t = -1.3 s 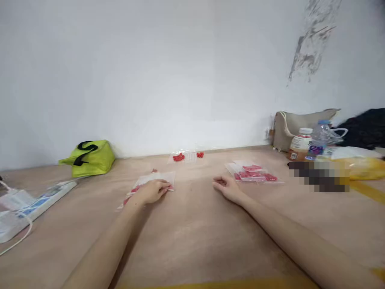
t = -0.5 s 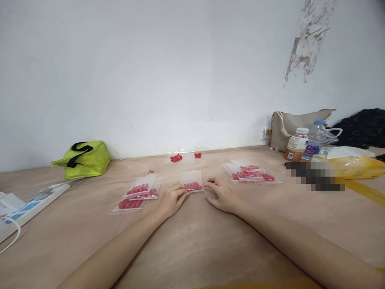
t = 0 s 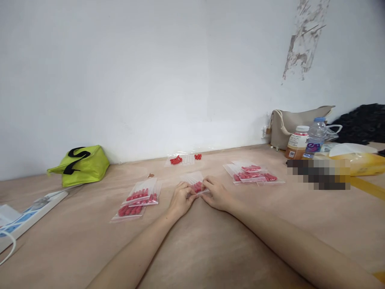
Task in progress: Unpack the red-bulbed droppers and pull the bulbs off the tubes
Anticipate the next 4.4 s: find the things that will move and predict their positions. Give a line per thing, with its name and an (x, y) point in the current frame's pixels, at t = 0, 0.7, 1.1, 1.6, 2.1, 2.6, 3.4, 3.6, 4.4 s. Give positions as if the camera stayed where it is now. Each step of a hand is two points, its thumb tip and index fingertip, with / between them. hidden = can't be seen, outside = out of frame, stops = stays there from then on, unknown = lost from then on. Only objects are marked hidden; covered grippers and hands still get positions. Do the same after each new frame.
clear zip bag for droppers: (194, 182) (195, 183) (195, 184) (193, 183) (192, 183) (196, 195) (194, 194) stops
bunch of red-bulbed droppers: hidden hidden hidden hidden hidden hidden hidden (197, 194) (211, 187)
left hand: (197, 195)/(196, 197) (197, 193)/(200, 195) (198, 192)/(199, 195) (200, 192)/(202, 195) (193, 186)/(196, 188) (195, 199)/(199, 191) (195, 198)/(195, 192) (195, 199)/(195, 192) (192, 193)/(195, 192)
right hand: (203, 195)/(202, 192) (203, 193)/(203, 192) (200, 194)/(198, 196) (202, 192)/(200, 195) (204, 196)/(201, 198) (207, 190)/(204, 186) (203, 200)/(201, 194) (203, 200)/(203, 193) (215, 184)/(219, 181)

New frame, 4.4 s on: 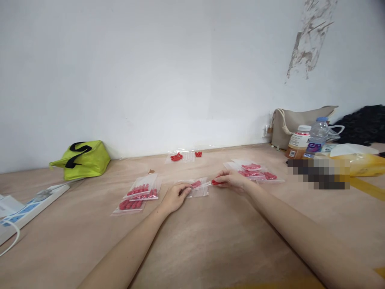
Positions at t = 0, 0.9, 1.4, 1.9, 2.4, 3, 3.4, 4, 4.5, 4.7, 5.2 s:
bunch of red-bulbed droppers: (211, 183) (222, 177) (223, 177) (221, 176) (223, 178) (228, 174) stops
bunch of red-bulbed droppers: (194, 185) (194, 185) (194, 185) (194, 185) (194, 185) (199, 188) (202, 190) (228, 161) (222, 171) (221, 174) (219, 176)
left hand: (192, 189)/(195, 188) (192, 189)/(195, 186) (192, 189)/(195, 187) (192, 189)/(195, 187) (192, 190)/(193, 184) (195, 198)/(196, 180) (196, 197)/(197, 183) (190, 191)/(189, 185) stops
right hand: (215, 180)/(219, 178) (221, 179)/(221, 178) (222, 180)/(222, 177) (223, 180)/(222, 182) (219, 180)/(220, 180) (205, 193)/(207, 187) (203, 197)/(202, 191) (230, 159)/(230, 157) (225, 175)/(217, 172) (223, 177)/(218, 174) (217, 177)/(215, 176)

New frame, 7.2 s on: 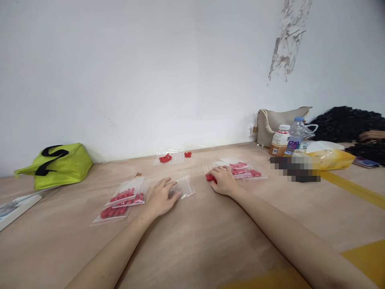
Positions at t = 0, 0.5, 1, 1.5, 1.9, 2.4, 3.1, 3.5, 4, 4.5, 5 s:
clear zip bag for droppers: (179, 189) (173, 189) (166, 188) (122, 191) stops
clear zip bag for droppers: (126, 191) (126, 191) (126, 191) (126, 191) (124, 192) (169, 186) (176, 193) (176, 191) (176, 191) (175, 193) (165, 199)
left hand: (179, 192)/(177, 183) (188, 190)/(188, 181) (160, 177)/(158, 179) (120, 179)/(114, 178) (126, 203)/(132, 200) (180, 188)/(180, 192) (190, 204)/(190, 199) (187, 197)/(190, 201) (188, 195)/(192, 196) (181, 189)/(183, 192) (184, 193)/(185, 198)
right hand: (214, 180)/(210, 179) (195, 196)/(191, 191) (197, 197)/(193, 193) (199, 195)/(197, 195) (199, 196)/(197, 195) (200, 193)/(198, 194) (195, 192)/(197, 194) (195, 193)/(195, 196) (193, 193)/(192, 195) (192, 197)/(189, 201) (189, 195)/(185, 191)

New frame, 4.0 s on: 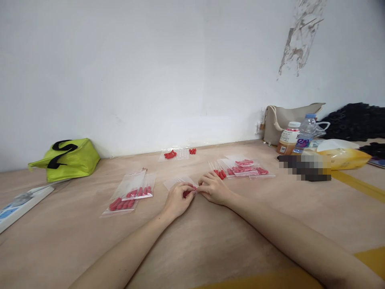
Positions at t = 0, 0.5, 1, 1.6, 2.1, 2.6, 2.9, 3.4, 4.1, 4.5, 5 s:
clear zip bag for droppers: (181, 187) (181, 189) (171, 194) (179, 194) (182, 194) (185, 194) (186, 195) (185, 193) stops
bunch of red-bulbed droppers: hidden hidden hidden hidden hidden (192, 192) (196, 191) (201, 189) (211, 166) (208, 170) (207, 173)
left hand: (193, 191)/(197, 192) (186, 185)/(188, 188) (189, 189)/(191, 194) (184, 195)/(188, 186) (186, 198)/(188, 187) (186, 193)/(188, 188) (185, 194)/(188, 188) (183, 193)/(185, 188) stops
right hand: (199, 189)/(197, 191) (197, 193)/(194, 196) (194, 191)/(190, 186) (196, 192)/(190, 186) (198, 194)/(188, 189) (195, 196)/(189, 193) (199, 196)/(190, 190) (206, 196)/(199, 187) (214, 165)/(215, 161) (205, 171)/(206, 171) (204, 177)/(206, 178)

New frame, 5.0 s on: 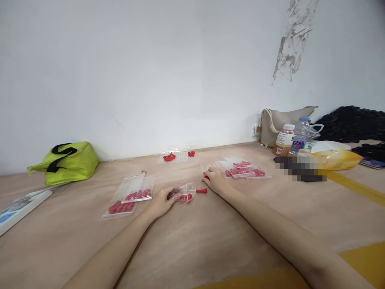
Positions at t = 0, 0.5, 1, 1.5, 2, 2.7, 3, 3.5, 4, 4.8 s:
clear zip bag for droppers: (182, 193) (183, 193) (180, 195) (179, 197) (180, 197) (179, 196) (178, 197) (177, 197) (176, 197) (181, 203)
bunch of red-bulbed droppers: (192, 194) (192, 194) (188, 195) (190, 197) (191, 197) (217, 166) (217, 162) (211, 171) (221, 163) hidden
left hand: (180, 194)/(181, 190) (181, 194)/(182, 190) (184, 199)/(185, 187) (183, 198)/(185, 188) (184, 200)/(184, 188) (181, 206)/(186, 189) (190, 207)/(194, 192) unknown
right hand: (203, 179)/(205, 180) (203, 194)/(204, 190) (188, 198)/(186, 193) (189, 207)/(188, 200) (190, 204)/(192, 199) (218, 166)/(219, 164) (215, 163)/(213, 161) (209, 175)/(206, 174) (219, 164)/(216, 162) (199, 184)/(201, 185)

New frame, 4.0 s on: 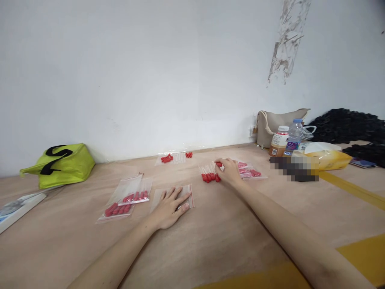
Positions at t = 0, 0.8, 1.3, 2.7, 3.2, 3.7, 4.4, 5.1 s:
clear zip bag for droppers: (174, 198) (179, 205) (131, 183) (129, 189) stops
clear zip bag for droppers: (137, 191) (137, 191) (137, 191) (168, 190) (181, 186) (182, 186) (182, 187) (176, 191)
left hand: (188, 206)/(190, 193) (172, 196)/(170, 189) (124, 178)/(120, 173) (179, 194)/(179, 193) (187, 198)/(190, 188) (188, 200)/(188, 197) (186, 197)/(183, 199) (188, 195)/(189, 196)
right hand: (217, 165)/(214, 163) (197, 185)/(199, 186) (194, 193)/(196, 195) (193, 197)/(193, 192) (192, 190)/(190, 188) (196, 187)/(195, 183) (194, 195)/(188, 197) (192, 193)/(191, 195)

